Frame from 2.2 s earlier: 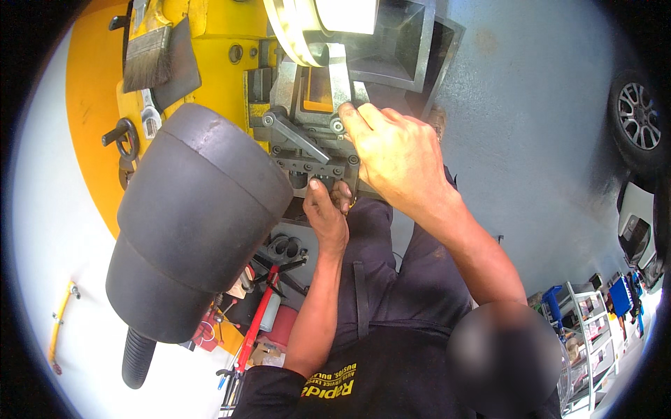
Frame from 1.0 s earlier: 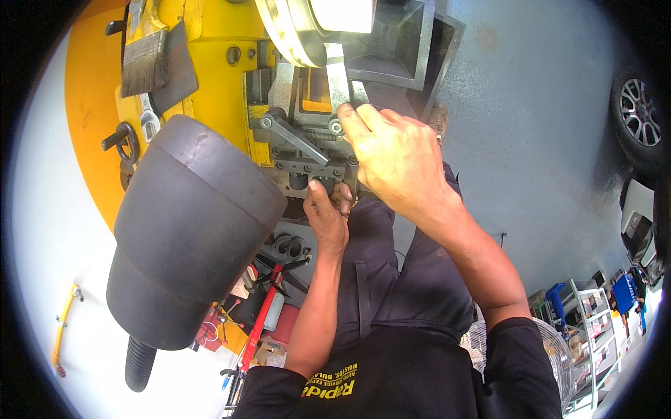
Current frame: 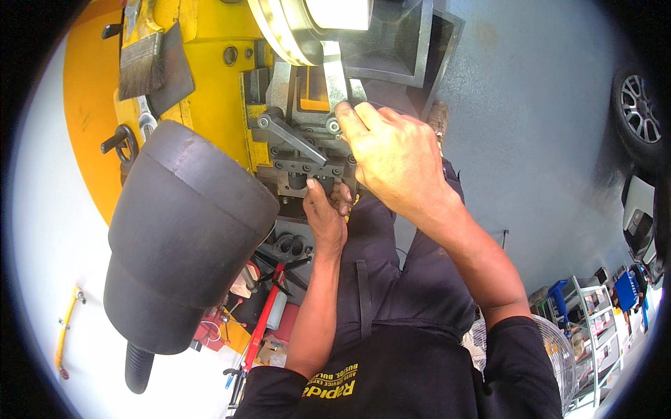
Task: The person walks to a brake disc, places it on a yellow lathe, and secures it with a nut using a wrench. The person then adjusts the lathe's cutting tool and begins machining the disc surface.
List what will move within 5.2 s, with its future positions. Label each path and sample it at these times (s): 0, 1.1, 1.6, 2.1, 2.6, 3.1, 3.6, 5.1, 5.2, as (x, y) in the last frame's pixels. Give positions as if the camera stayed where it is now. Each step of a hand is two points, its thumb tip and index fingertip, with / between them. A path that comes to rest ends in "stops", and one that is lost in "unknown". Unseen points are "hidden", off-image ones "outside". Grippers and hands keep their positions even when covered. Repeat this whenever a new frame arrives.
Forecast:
left hand: (305, 179)/(338, 184) (304, 178)/(339, 181) (304, 178)/(339, 181) (304, 177)/(339, 181) (306, 183)/(339, 177) (310, 180)/(339, 183) (310, 178)/(339, 178) (318, 182)/(335, 173) (318, 182)/(335, 172)
right hand: (356, 149)/(352, 110) (362, 142)/(349, 110) (361, 141)/(349, 110) (355, 147)/(354, 110) (360, 144)/(355, 112) (361, 143)/(355, 110) (363, 147)/(358, 112) (350, 137)/(359, 128) (350, 137)/(359, 128)

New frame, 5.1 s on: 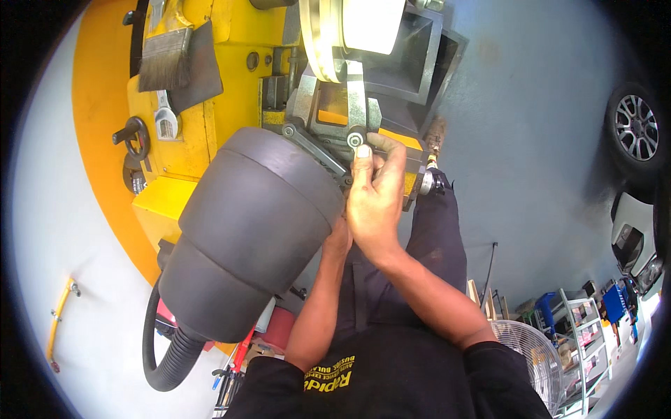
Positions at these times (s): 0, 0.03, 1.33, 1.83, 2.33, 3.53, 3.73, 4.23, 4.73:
left hand: (325, 190)/(340, 182) (324, 190)/(340, 181) (328, 185)/(314, 177) (319, 184)/(317, 180) (317, 185)/(318, 183) (321, 185)/(312, 174) stops
right hand: (363, 151)/(370, 143) (362, 151)/(370, 143) (311, 153)/(312, 119) stops

